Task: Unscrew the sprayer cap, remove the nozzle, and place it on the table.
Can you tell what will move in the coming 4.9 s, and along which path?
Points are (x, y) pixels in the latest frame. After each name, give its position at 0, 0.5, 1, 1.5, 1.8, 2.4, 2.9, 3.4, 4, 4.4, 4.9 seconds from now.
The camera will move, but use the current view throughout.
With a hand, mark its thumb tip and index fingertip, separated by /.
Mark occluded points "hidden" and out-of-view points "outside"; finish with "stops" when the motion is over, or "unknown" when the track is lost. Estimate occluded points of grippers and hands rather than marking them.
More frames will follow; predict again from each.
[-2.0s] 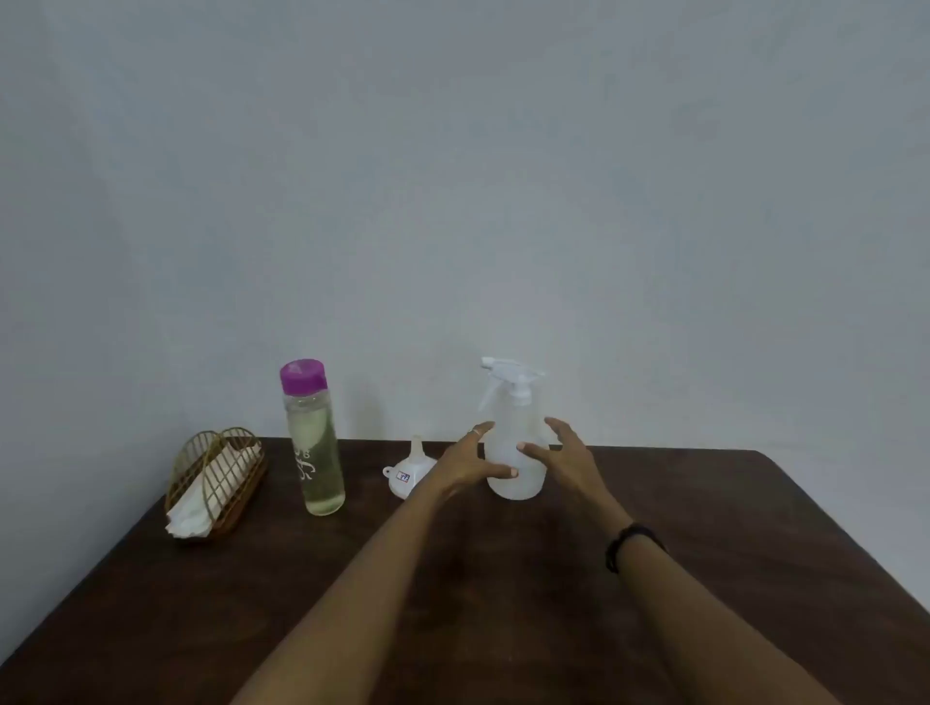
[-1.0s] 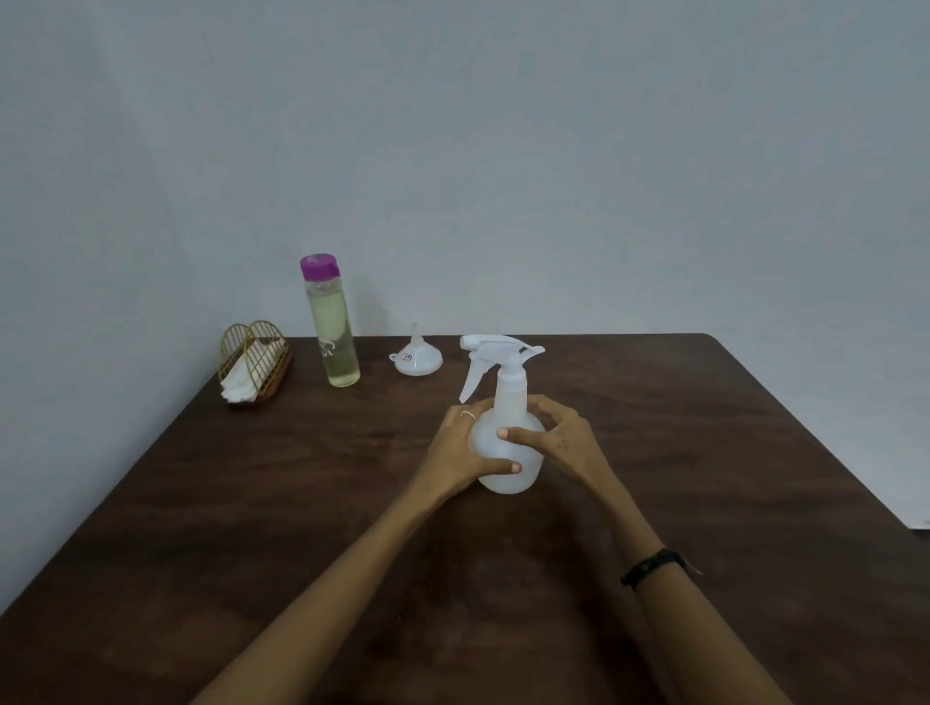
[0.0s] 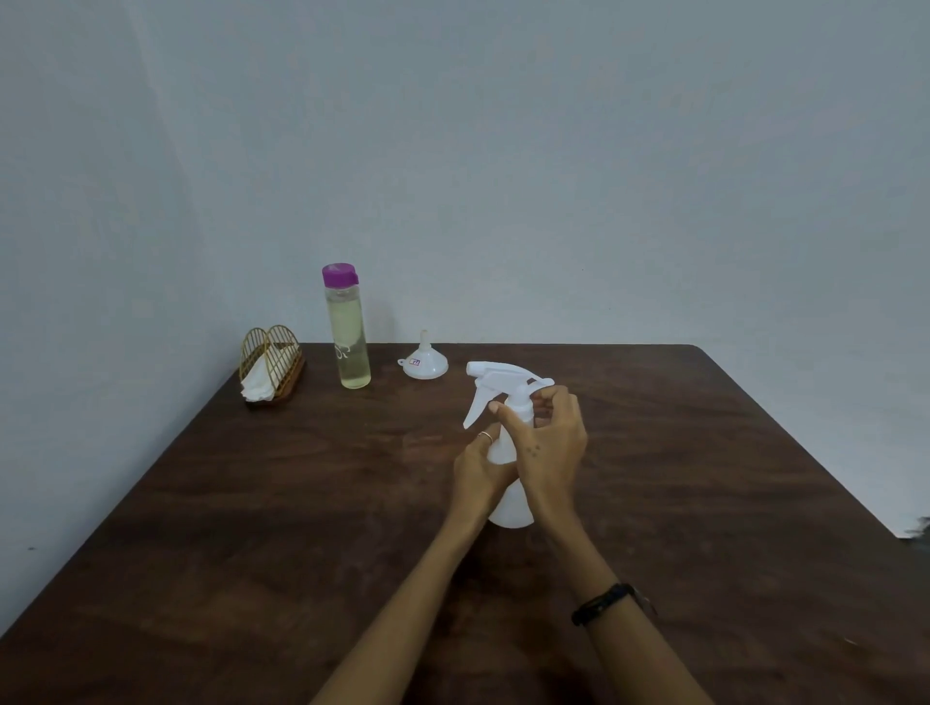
white trigger spray nozzle with tube: (507, 381) (510, 390) (507, 388) (506, 386) (503, 384) (507, 387) (498, 373) (555, 237) (660, 141) (704, 131) (635, 292)
right hand: (495, 401)/(525, 396) (504, 408)/(512, 393) (500, 408)/(534, 382) (495, 423)/(539, 370) (502, 418)/(546, 361) (503, 414)/(545, 355) (495, 397)/(508, 378) (534, 268)/(541, 259) (618, 179)/(612, 187) (661, 156)/(656, 169) (608, 286)/(614, 280)

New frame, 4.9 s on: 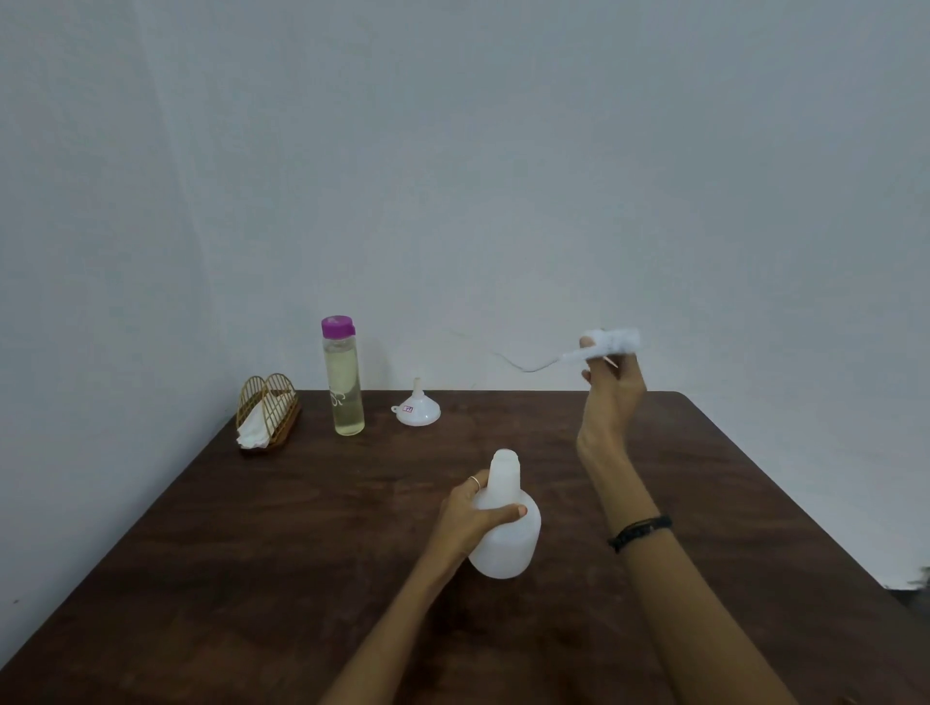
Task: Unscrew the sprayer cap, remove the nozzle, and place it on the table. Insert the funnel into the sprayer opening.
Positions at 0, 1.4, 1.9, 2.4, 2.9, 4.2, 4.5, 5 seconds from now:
white trigger spray nozzle with tube: (610, 345) (572, 529) stops
white plastic funnel: (417, 408) (417, 408) (417, 408) (417, 408) (424, 409) (493, 386) (509, 405) (506, 414)
left hand: (525, 503)/(501, 472) (524, 503)/(504, 470) (458, 460)/(452, 444) (411, 405)/(400, 395) (424, 398)/(418, 392) (495, 408)/(464, 357) (501, 428)/(477, 381) (496, 438)/(474, 392)
right hand: (585, 339)/(590, 334) (570, 533)/(571, 520) (496, 413)/(484, 412) (444, 399)/(448, 402) (427, 403)/(429, 393) (501, 390)/(523, 374) (514, 406)/(536, 386) (506, 423)/(525, 388)

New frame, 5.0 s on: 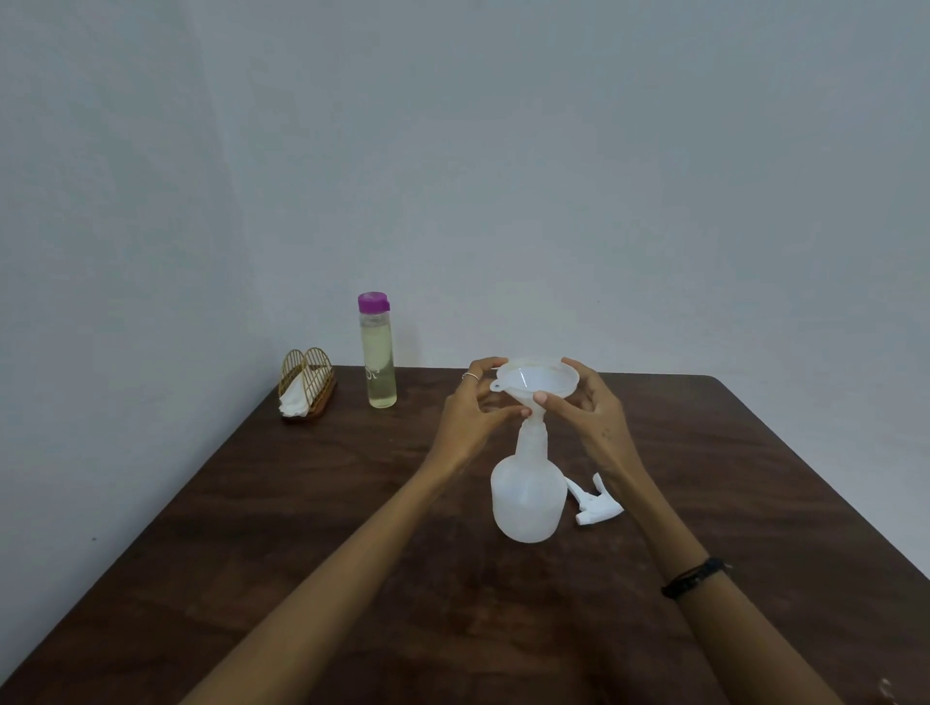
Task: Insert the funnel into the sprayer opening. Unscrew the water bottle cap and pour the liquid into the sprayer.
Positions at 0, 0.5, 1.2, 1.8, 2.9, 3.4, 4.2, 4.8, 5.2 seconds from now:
clear water bottle with white lettering: (378, 359) (378, 359) (378, 359) (378, 359) (379, 370) (403, 457) (446, 507) stops
purple bottle cap: (373, 302) (373, 302) (373, 302) (373, 302) (380, 317) (397, 379) (445, 423) stops
left hand: (526, 406)/(505, 363) (541, 421)/(520, 379) (481, 435)/(480, 413) (382, 395)/(373, 388) (394, 364)/(372, 349) (426, 441)/(391, 418) (473, 499)/(436, 457) (464, 501)/(431, 449) (467, 512)/(447, 457)
right hand: (536, 392)/(555, 359) (512, 421)/(567, 383) (505, 437)/(586, 391) (384, 392)/(423, 364) (381, 371)/(382, 356) (389, 465)/(405, 421) (468, 507)/(450, 468) (408, 434)/(441, 389) (434, 445)/(445, 392)

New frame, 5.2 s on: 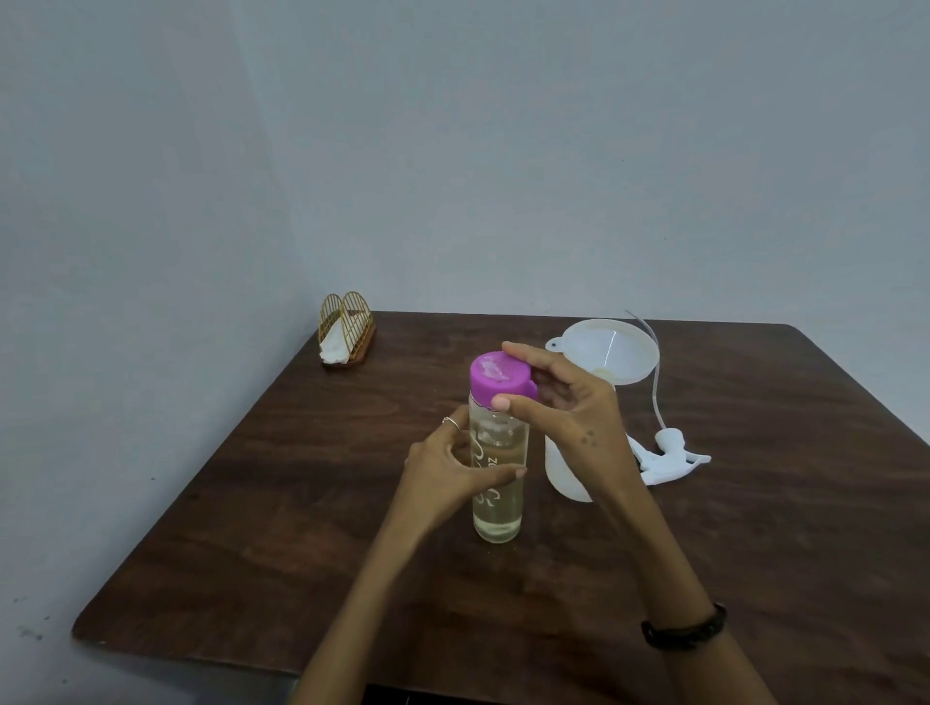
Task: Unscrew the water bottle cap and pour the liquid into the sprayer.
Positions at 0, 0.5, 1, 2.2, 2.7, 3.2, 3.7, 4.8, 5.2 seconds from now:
purple bottle cap: (500, 378) (499, 381) (501, 380) (501, 379) (500, 379) (496, 379) (500, 376) (561, 402) (609, 513)
left hand: (525, 474)/(504, 415) (519, 483)/(507, 422) (510, 475)/(500, 430) (517, 482)/(507, 424) (517, 482)/(505, 419) (509, 484)/(503, 424) (521, 484)/(512, 422) (516, 483)/(505, 419) (512, 482)/(504, 427)
right hand: (492, 403)/(504, 343) (520, 369)/(497, 358) (448, 397)/(494, 350) (522, 387)/(559, 303) (533, 383)/(563, 349) (537, 374)/(554, 345) (485, 401)/(553, 333) (533, 426)/(583, 395) (581, 520)/(614, 481)

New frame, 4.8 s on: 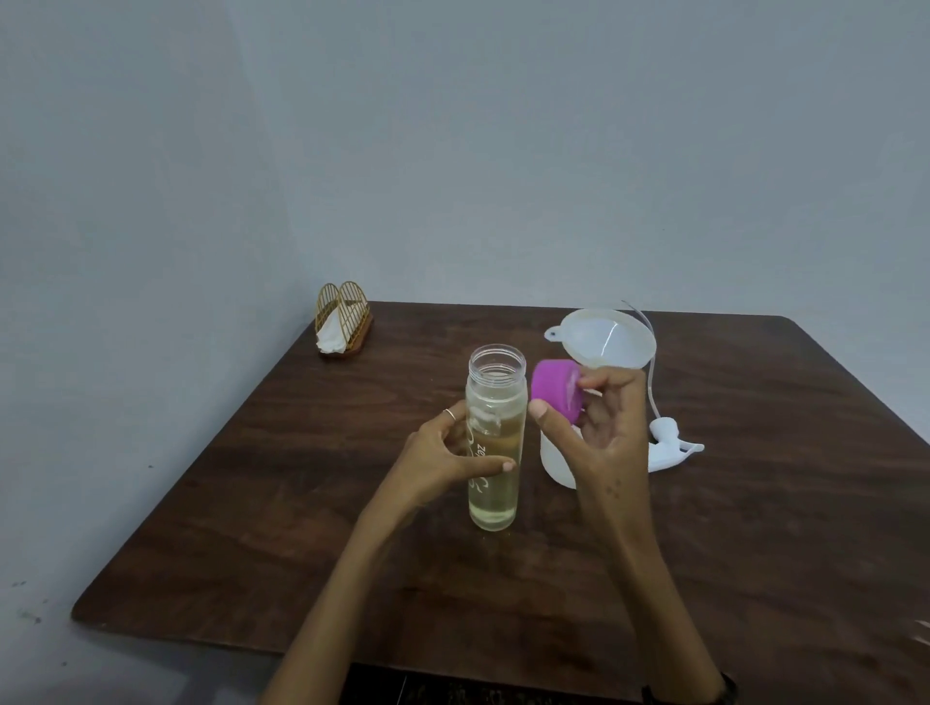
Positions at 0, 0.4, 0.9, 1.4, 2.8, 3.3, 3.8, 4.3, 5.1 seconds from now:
translucent white spray bottle body: (567, 451) (567, 451) (567, 451) (567, 451) (541, 446) (491, 449) (491, 450) (471, 448) (431, 441)
white plastic funnel: (606, 340) (606, 340) (606, 340) (606, 340) (553, 346) (495, 349) (493, 351) (460, 346) (419, 341)
clear water bottle with white lettering: (494, 446) (494, 444) (495, 445) (506, 457) (631, 466) (615, 419) (602, 394) (581, 380) (536, 354)
purple bottle cap: (557, 390) (602, 499) (643, 521) (643, 530) stops
left hand: (511, 470)/(501, 408) (508, 469)/(500, 416) (521, 471)/(498, 408) (532, 480)/(514, 425) (565, 409)/(556, 380) (502, 386)/(486, 352) (498, 381)/(494, 367) (469, 375)/(461, 361) (434, 368)/(420, 351)
right hand: (529, 413)/(579, 383) (575, 507)/(608, 469) (623, 535)/(652, 539) (514, 536)/(561, 448) (585, 507)/(626, 452) (580, 461)/(612, 403) (585, 435)/(604, 372) (576, 414)/(581, 353) (535, 384)/(535, 321)

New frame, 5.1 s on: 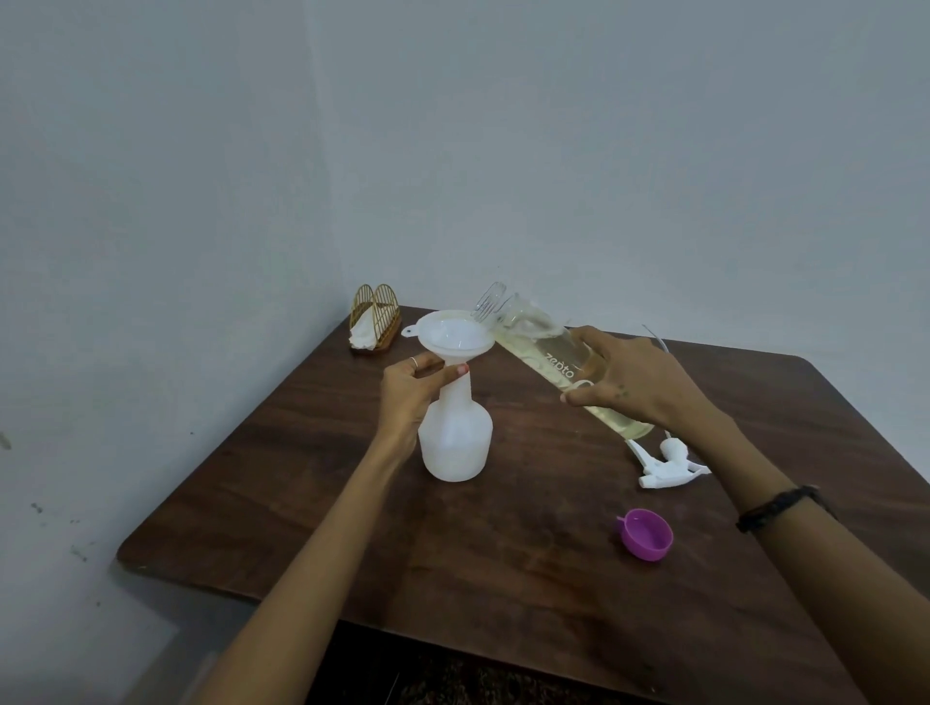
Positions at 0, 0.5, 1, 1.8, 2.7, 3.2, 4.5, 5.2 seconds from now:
clear water bottle with white lettering: (559, 360) (561, 350) (561, 345) (562, 343) (562, 340) (566, 336) (572, 330) (576, 330)
right hand: (557, 387)/(561, 330) (566, 371)/(563, 316) (566, 365)/(560, 308) (567, 360)/(559, 297) (566, 356)/(555, 292) (570, 352)/(557, 286) (580, 349)/(565, 282) (584, 349)/(569, 284)

